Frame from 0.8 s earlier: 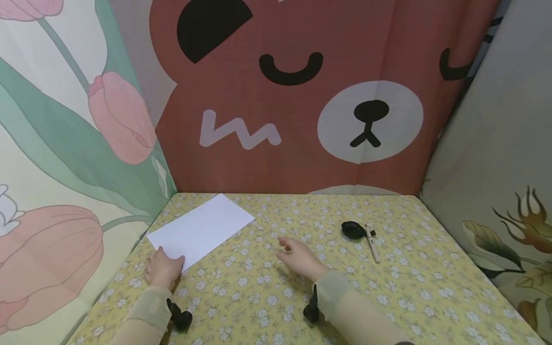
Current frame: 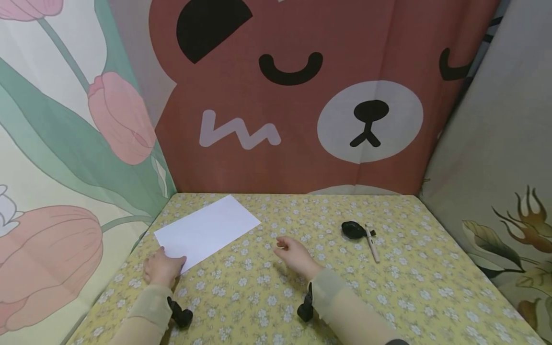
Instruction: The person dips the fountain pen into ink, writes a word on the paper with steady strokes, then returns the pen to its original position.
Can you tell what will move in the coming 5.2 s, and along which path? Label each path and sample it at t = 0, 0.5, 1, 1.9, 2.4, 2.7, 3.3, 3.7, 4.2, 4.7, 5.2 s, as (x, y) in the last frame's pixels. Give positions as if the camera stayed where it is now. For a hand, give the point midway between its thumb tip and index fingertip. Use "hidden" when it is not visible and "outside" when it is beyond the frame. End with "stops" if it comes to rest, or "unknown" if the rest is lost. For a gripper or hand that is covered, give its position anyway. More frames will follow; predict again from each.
white sheet of paper: (209, 232) (217, 233) (230, 238) (235, 239) (242, 244) (249, 243) (264, 243) (274, 244) (284, 244) (291, 243) (294, 245)
left hand: (174, 255) (181, 253) (190, 252) (195, 253) (201, 253) (210, 253) (232, 254) (242, 255) (252, 255) (258, 255) (262, 255)
right hand: (277, 244) (279, 245) (280, 244) (284, 240) (291, 245) (295, 247) (311, 249) (322, 251) (333, 251) (341, 252) (345, 253)

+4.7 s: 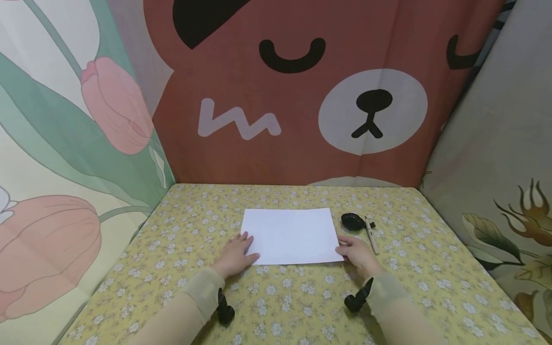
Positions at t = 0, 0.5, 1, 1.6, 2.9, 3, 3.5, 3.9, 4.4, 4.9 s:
pale pink fountain pen: (371, 236) (371, 236) (371, 236) (371, 236) (371, 236) (371, 236) (367, 230) (366, 229) (367, 228) (363, 225)
right hand: (340, 244) (344, 246) (346, 247) (346, 249) (360, 240) (365, 236) (375, 235) (374, 236) (375, 234) (369, 231)

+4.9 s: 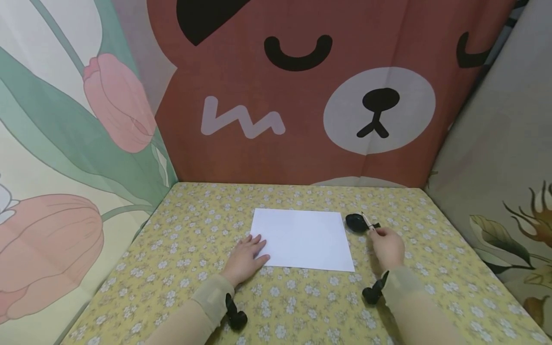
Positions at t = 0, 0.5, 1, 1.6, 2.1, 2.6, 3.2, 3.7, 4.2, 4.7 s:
right hand: (375, 232) (370, 226) (372, 225) (373, 226) (373, 226) (372, 223) (369, 220) (365, 221) (363, 220) (372, 219)

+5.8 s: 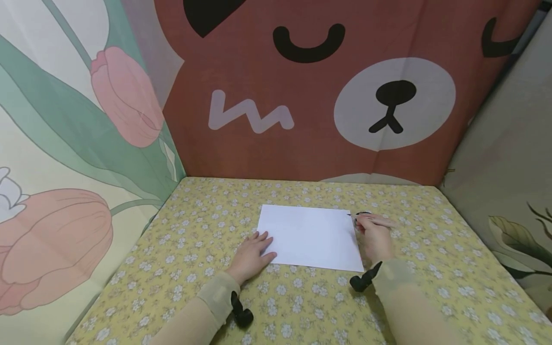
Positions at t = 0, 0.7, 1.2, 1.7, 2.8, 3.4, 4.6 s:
pale pink fountain pen: (373, 219) (340, 219) (327, 222) (325, 224) (317, 228) (316, 228) (323, 229)
right hand: (361, 216) (329, 217) (315, 222) (313, 224) (307, 228) (305, 230) (313, 231)

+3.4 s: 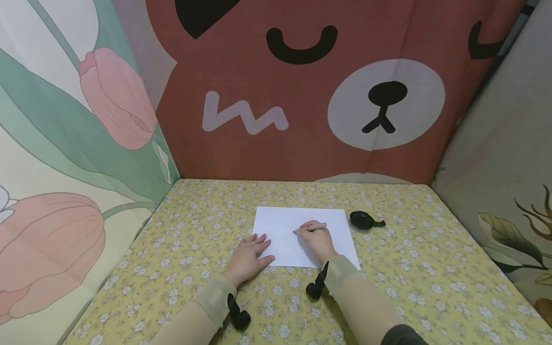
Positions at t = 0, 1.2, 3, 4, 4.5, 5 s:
pale pink fountain pen: (311, 228) (319, 228) (329, 228) (319, 228) stops
right hand: (301, 231) (309, 231) (320, 231) (310, 228) stops

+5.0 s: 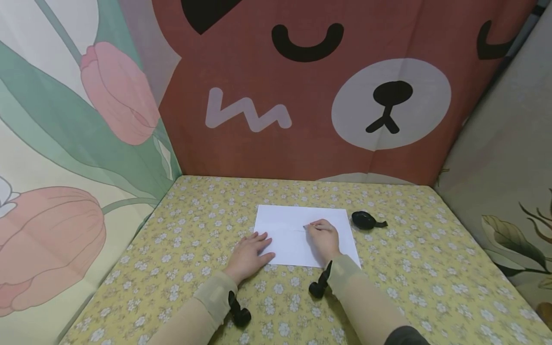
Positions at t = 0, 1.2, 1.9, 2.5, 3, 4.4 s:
pale pink fountain pen: (319, 227) (318, 230) (317, 234) (315, 238) (313, 240) (323, 232)
right hand: (309, 227) (309, 233) (308, 238) (306, 242) (304, 245) (312, 233)

